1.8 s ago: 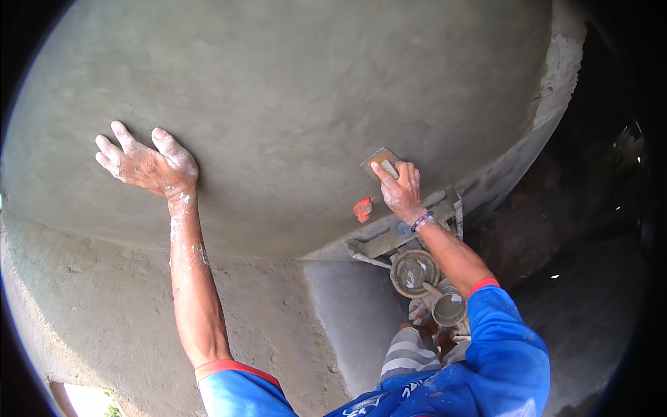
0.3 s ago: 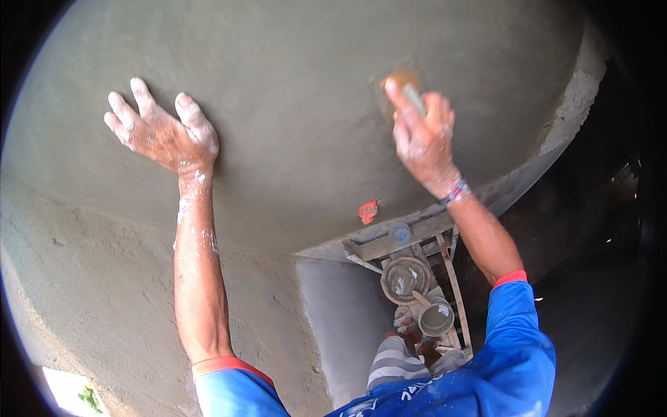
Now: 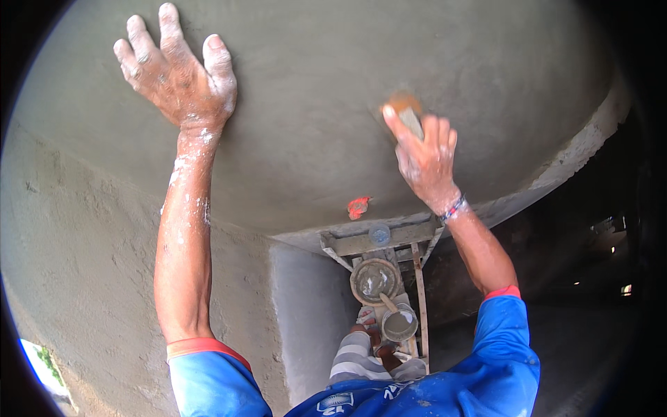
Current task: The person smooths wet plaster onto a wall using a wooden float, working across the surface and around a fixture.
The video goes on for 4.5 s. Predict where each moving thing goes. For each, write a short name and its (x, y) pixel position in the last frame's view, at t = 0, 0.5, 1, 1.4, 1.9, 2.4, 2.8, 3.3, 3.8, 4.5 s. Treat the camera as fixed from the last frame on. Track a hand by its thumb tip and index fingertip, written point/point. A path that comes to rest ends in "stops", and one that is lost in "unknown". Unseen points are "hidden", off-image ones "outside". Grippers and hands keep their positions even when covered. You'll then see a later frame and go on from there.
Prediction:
rectangular plastering float with wooden handle: (405, 119) (360, 112) (384, 137) (450, 49) (474, 133) (430, 174) (415, 187) (398, 189) (417, 177) (371, 172)
left hand: (218, 35)/(172, 4) (238, 52)/(185, 14) (384, 199)/(352, 165) (383, 170)/(381, 134) (368, 169)/(389, 141) (368, 180)/(403, 161) (312, 152)/(328, 111) unknown
right hand: (414, 134)/(392, 103) (393, 121)/(348, 103) (413, 141)/(372, 130) (446, 78)/(426, 38) (464, 140)/(480, 116) (420, 180)/(436, 163) (405, 192)/(420, 177) (385, 196)/(392, 180) (404, 182)/(420, 165) (360, 181)/(376, 154)

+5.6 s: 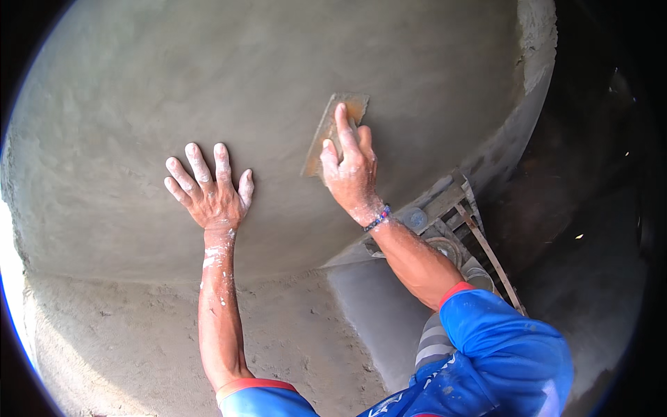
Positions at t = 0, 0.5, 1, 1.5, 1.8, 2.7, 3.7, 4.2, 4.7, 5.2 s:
rectangular plastering float with wooden handle: (336, 136) (317, 165) (295, 154) (398, 151) (395, 159) (391, 170) (394, 172) (397, 173) (397, 174) (393, 179)
right hand: (324, 155)/(334, 114) (316, 180)/(309, 145) (316, 172)/(284, 156) (394, 164)/(393, 140) (391, 169)/(391, 145) (383, 181)/(391, 156) (393, 180)/(392, 158) (394, 182)/(395, 159) (392, 186)/(394, 163) (390, 190)/(393, 166)

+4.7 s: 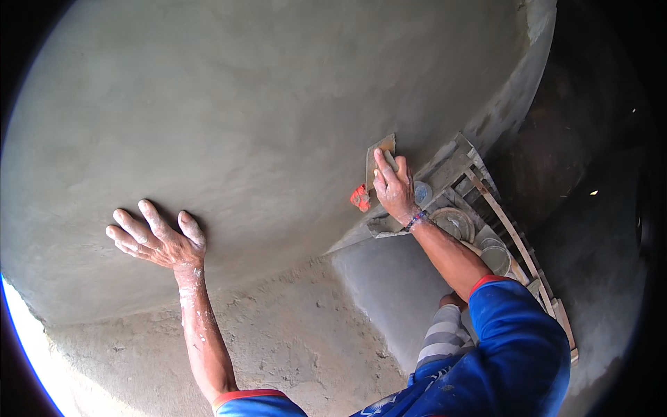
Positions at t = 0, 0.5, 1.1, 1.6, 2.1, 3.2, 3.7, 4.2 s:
rectangular plastering float with wooden handle: (381, 161) (378, 166) (374, 161) (371, 154) (358, 161) (327, 178) outside (345, 63)
left hand: (180, 214)/(140, 197) (182, 214)/(141, 198) (181, 215)/(140, 201) (180, 213)/(141, 200) (180, 213)/(139, 199) (186, 205)/(151, 190) (190, 204)/(155, 187) (191, 201)/(157, 187)
right hand: (379, 174)/(375, 149) (377, 178)/(374, 153) (379, 175)/(371, 147) (374, 171)/(371, 140) (364, 173)/(348, 152) (341, 186)/(307, 179) outside (339, 85)/(308, 48)

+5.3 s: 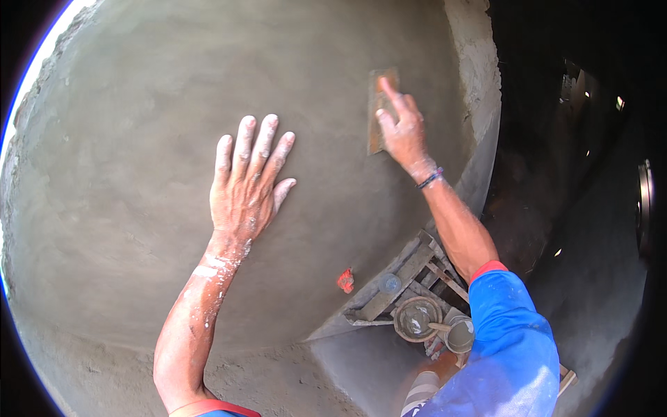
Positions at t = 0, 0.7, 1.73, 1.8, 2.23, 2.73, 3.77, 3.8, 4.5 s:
rectangular plastering float with wooden handle: (384, 111) (407, 89) (126, 189) (89, 155) (321, 293) (482, 304) (486, 334) (485, 335) (469, 333)
left hand: (291, 182)/(290, 133) (138, 129)/(99, 99) (350, 369)/(338, 371) (358, 374)/(348, 376) (390, 368)/(377, 361) (416, 414)/(409, 414) outside outside outside
right hand: (385, 118)/(387, 87) (405, 74)/(413, 51) (147, 183)/(107, 200) (110, 162)/(71, 172) (334, 290)/(315, 298) (475, 306)/(476, 302) (486, 327)/(487, 329) (486, 328)/(486, 330) (467, 337)/(471, 329)

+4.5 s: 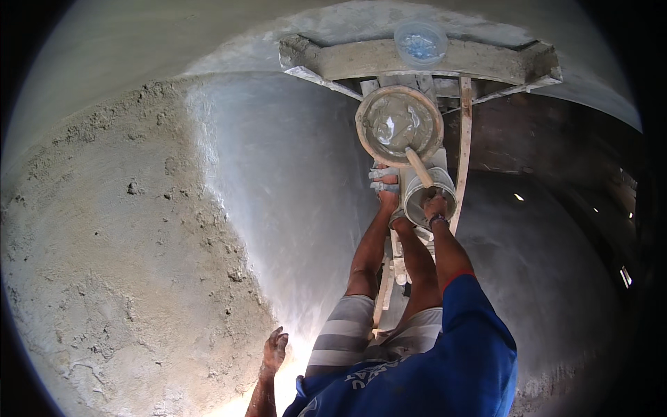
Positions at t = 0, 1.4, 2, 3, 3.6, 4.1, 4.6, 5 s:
rectangular plastering float with wooden handle: (430, 196) (384, 152) (382, 148) hidden hidden hidden hidden hidden
left hand: (286, 335)/(281, 328) (297, 325)/(291, 316) (292, 320)/(286, 311) outside (121, 393)/(116, 404) (121, 395)/(116, 403) (124, 398)/(118, 403) (125, 390)/(119, 395)
right hand: (426, 198)/(435, 192) (391, 157)/(390, 149) (396, 157)/(386, 150) unknown

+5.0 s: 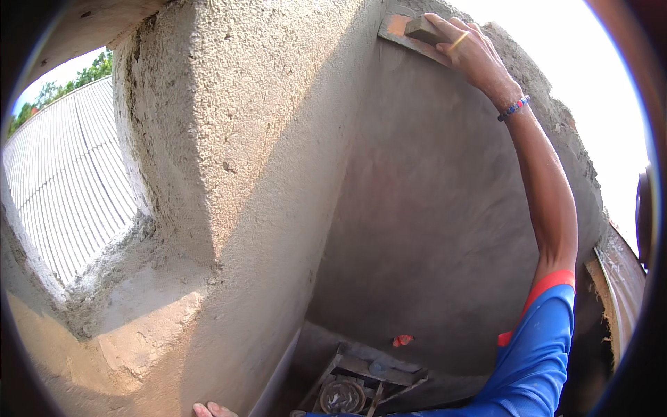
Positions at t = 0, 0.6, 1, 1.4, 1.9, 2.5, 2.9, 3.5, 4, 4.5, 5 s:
rectangular plastering float with wooden handle: (420, 34) (431, 61) (387, 146) (403, 78) (449, 64) (429, 49) (464, 68) (434, 59) (412, 51) (372, 159) (385, 132)
right hand: (442, 43)/(427, 13) (452, 82)/(445, 48) (420, 140)/(397, 117) (429, 85)/(418, 56) (465, 89)/(455, 58) (447, 67)/(439, 36) (476, 99)/(471, 64) (453, 76)/(446, 43) (431, 63)/(417, 28) (400, 170)/(380, 146) (410, 146)/(395, 118)

